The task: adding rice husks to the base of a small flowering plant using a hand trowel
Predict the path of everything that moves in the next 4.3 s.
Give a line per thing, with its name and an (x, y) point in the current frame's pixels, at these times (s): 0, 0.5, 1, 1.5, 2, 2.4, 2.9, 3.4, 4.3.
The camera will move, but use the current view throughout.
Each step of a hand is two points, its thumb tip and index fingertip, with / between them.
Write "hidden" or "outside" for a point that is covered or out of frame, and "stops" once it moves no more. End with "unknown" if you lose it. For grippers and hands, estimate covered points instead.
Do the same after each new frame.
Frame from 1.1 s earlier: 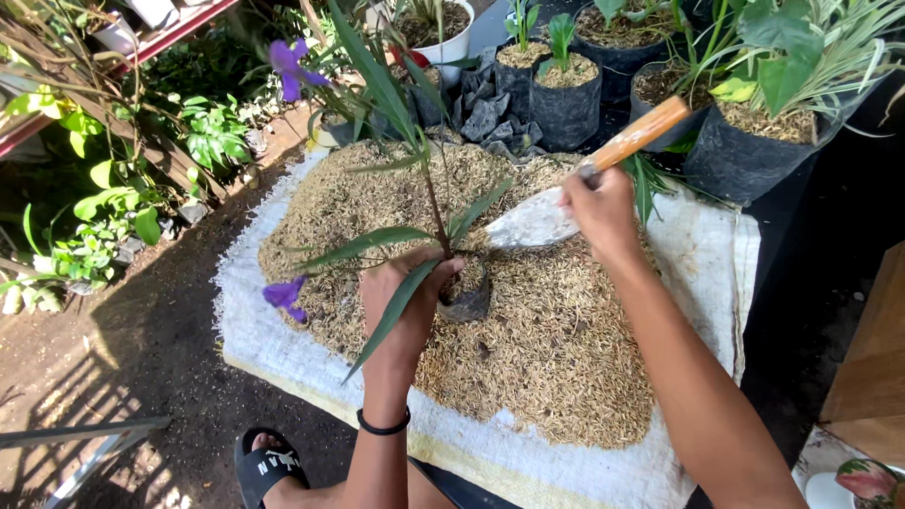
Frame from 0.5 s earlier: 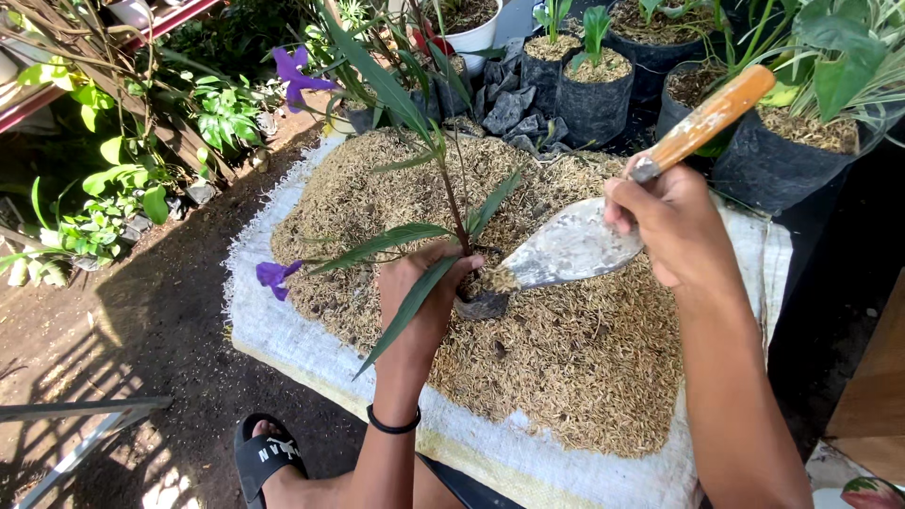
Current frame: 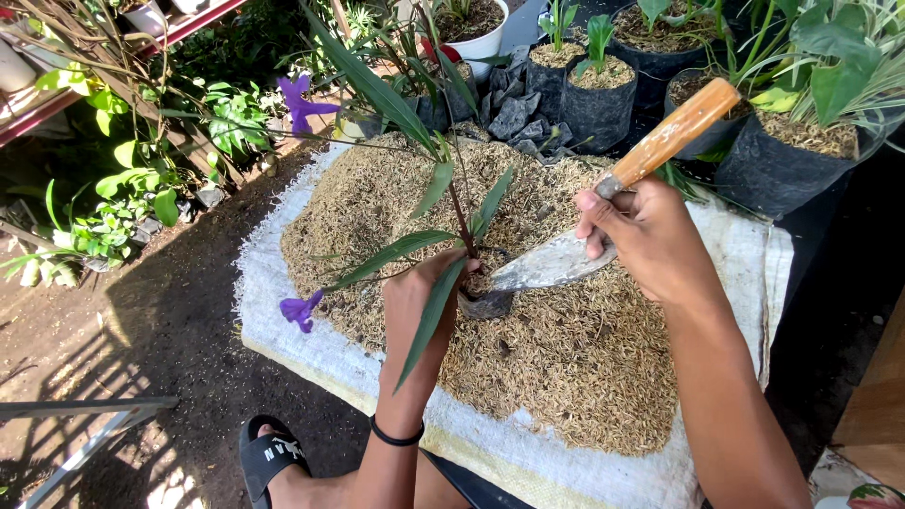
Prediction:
hand trowel with wooden handle: (605, 189) (674, 156) (626, 169) (610, 176) (591, 183) (580, 186) (601, 178) (609, 187) (631, 176)
left hand: (476, 262)/(466, 260) (484, 333)/(473, 286) (498, 328)/(477, 290) (473, 326)/(465, 320) (489, 318)/(437, 264) (498, 321)/(446, 239) (493, 345)/(447, 243) (422, 293)/(426, 275) (437, 295)/(460, 265)
right hand: (582, 196)/(581, 205) (642, 157)/(649, 167) (611, 161)/(621, 165) (600, 181)/(606, 176) (581, 201)/(581, 200) (565, 196)/(569, 194) (579, 182)/(586, 179) (581, 190)/(594, 186) (600, 183)/(610, 178)

